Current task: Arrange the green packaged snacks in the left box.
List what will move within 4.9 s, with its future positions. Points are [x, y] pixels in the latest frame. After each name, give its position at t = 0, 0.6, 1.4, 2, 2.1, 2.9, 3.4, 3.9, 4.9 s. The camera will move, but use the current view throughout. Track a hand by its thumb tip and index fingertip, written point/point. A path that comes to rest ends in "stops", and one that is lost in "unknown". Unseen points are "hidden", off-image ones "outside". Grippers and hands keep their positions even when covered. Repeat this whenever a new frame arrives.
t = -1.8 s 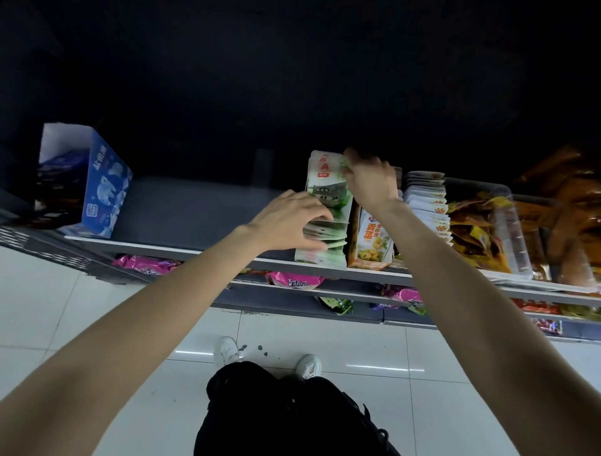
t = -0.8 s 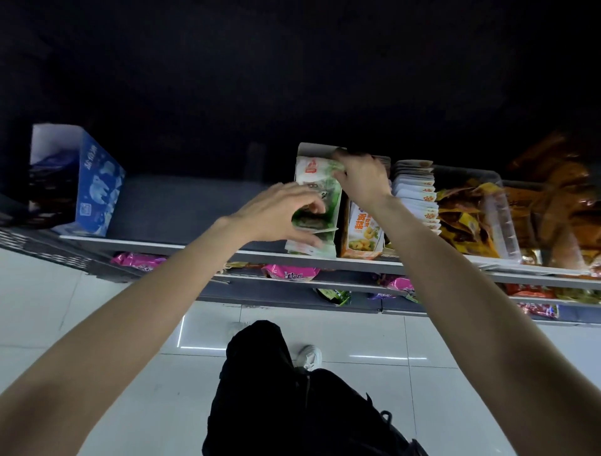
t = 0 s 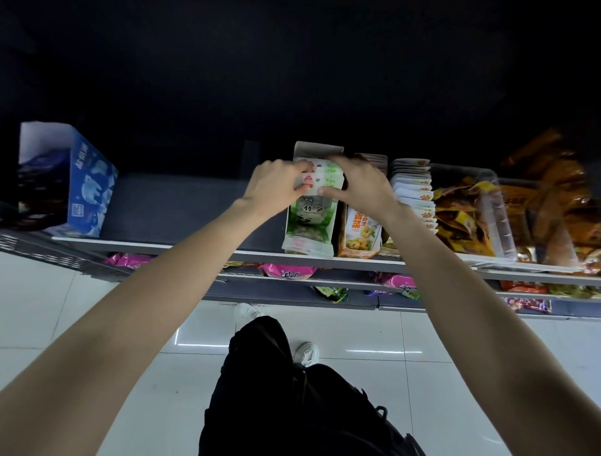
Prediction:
box of green and white snack packets: [314, 204] [313, 203] [307, 195] [305, 194] [305, 195] [307, 197] [305, 199] [307, 197] [308, 194]
left hand: [310, 180]/[310, 163] [307, 186]/[303, 165] [293, 174]/[286, 154] [292, 203]/[284, 157] [293, 199]/[280, 153] [312, 197]/[303, 146] [293, 181]/[307, 176] [300, 178]/[310, 140] [298, 187]/[283, 153]
right hand: [320, 185]/[328, 161] [333, 168]/[333, 156] [334, 176]/[338, 147] [327, 184]/[330, 149] [317, 176]/[314, 138] [333, 135]/[323, 132] [329, 146]/[321, 140] [349, 144]/[339, 127] [315, 185]/[312, 155]

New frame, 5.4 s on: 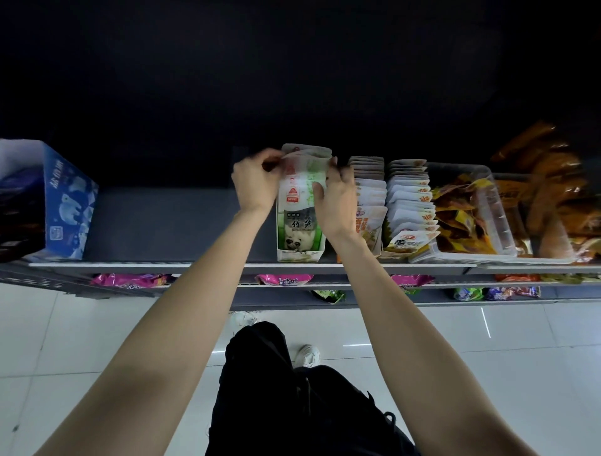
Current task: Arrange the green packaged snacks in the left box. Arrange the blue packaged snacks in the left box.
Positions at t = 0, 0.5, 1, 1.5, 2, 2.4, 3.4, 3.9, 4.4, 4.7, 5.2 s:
box of green and white snack packets: [302, 204] [303, 204] [303, 203] [307, 203] [319, 205] [319, 206] [323, 201] stops
box of blue snack packets: [42, 202] [42, 202] [42, 202] [42, 202] [42, 202] [42, 202] [42, 202] [42, 202] [41, 201] [74, 188] [212, 202]
left hand: [284, 161]/[284, 152] [284, 162]/[271, 159] [290, 182]/[289, 178] [280, 210]/[282, 165] [305, 181]/[287, 163] [311, 158]/[313, 159] [233, 207]/[240, 206] outside [6, 248]/[9, 247] [53, 244]/[39, 226] [192, 253]/[176, 210]
right hand: [319, 182]/[334, 157] [321, 192]/[325, 171] [317, 189]/[321, 163] [324, 230]/[332, 205] [343, 251]/[346, 211] [350, 257]/[347, 211] [304, 223]/[300, 214] [66, 261]/[77, 250] [47, 230]/[67, 198] [98, 214]/[100, 188] [236, 228]/[236, 198]

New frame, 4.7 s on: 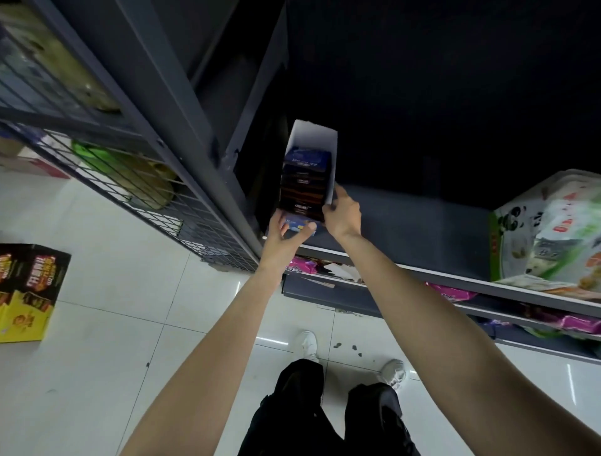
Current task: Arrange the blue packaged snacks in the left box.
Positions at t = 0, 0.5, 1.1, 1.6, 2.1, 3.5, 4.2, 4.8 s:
box of blue snack packets: [308, 178] [432, 210] [467, 221] [470, 220] [479, 213] [474, 226] [471, 220] [468, 222]
left hand: [312, 226]/[289, 208] [437, 258]/[417, 213] [470, 276]/[454, 231] [476, 234]/[480, 202] [491, 155]/[489, 139] [493, 206]/[485, 176] [494, 270]/[481, 228] [453, 223]/[469, 216]
right hand: [332, 205]/[333, 181] [459, 238]/[461, 210] [507, 251]/[502, 226] [508, 235]/[513, 212] [493, 277]/[496, 240] [495, 210]/[495, 206] [496, 203]/[493, 180] [506, 201]/[500, 177]

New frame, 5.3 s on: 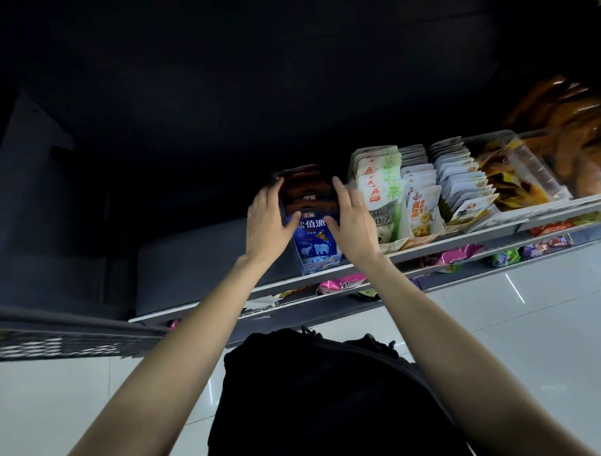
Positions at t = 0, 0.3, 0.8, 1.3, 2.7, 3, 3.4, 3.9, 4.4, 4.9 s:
left hand: [298, 212]/[280, 179] [304, 225]/[281, 188] [296, 220]/[281, 199] [300, 216]/[288, 182] [308, 215]/[294, 190] [307, 210]/[296, 190] [305, 214]/[294, 188] [302, 194]/[290, 163] [301, 212]/[289, 180] [299, 218]/[280, 185]
right hand: [331, 216]/[338, 178] [329, 212]/[332, 183] [332, 218]/[329, 191] [316, 191]/[310, 164] [321, 175]/[313, 160] [321, 169]/[318, 165] [327, 173]/[321, 162] [313, 221]/[312, 191] [311, 210]/[310, 169] [316, 205]/[330, 173]

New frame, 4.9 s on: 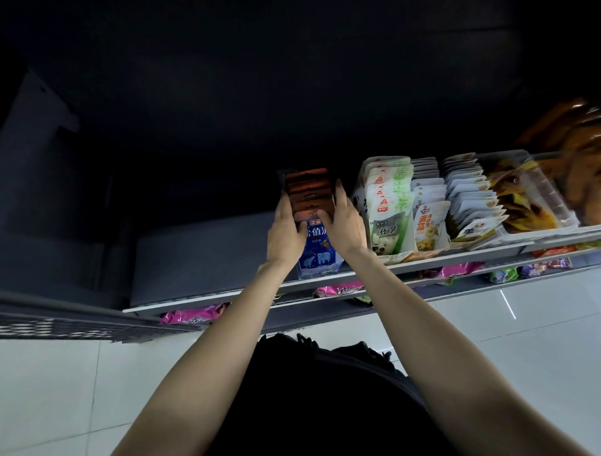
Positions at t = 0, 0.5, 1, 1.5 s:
box of blue snack packets: [313, 223] [318, 223] [335, 220] [333, 219]
left hand: [304, 221]/[288, 187] [301, 235]/[290, 187] [324, 234]/[310, 189] [326, 235]/[311, 191]
right hand: [322, 210]/[339, 179] [329, 217]/[344, 185] [354, 226]/[359, 200] [348, 244]/[345, 223]

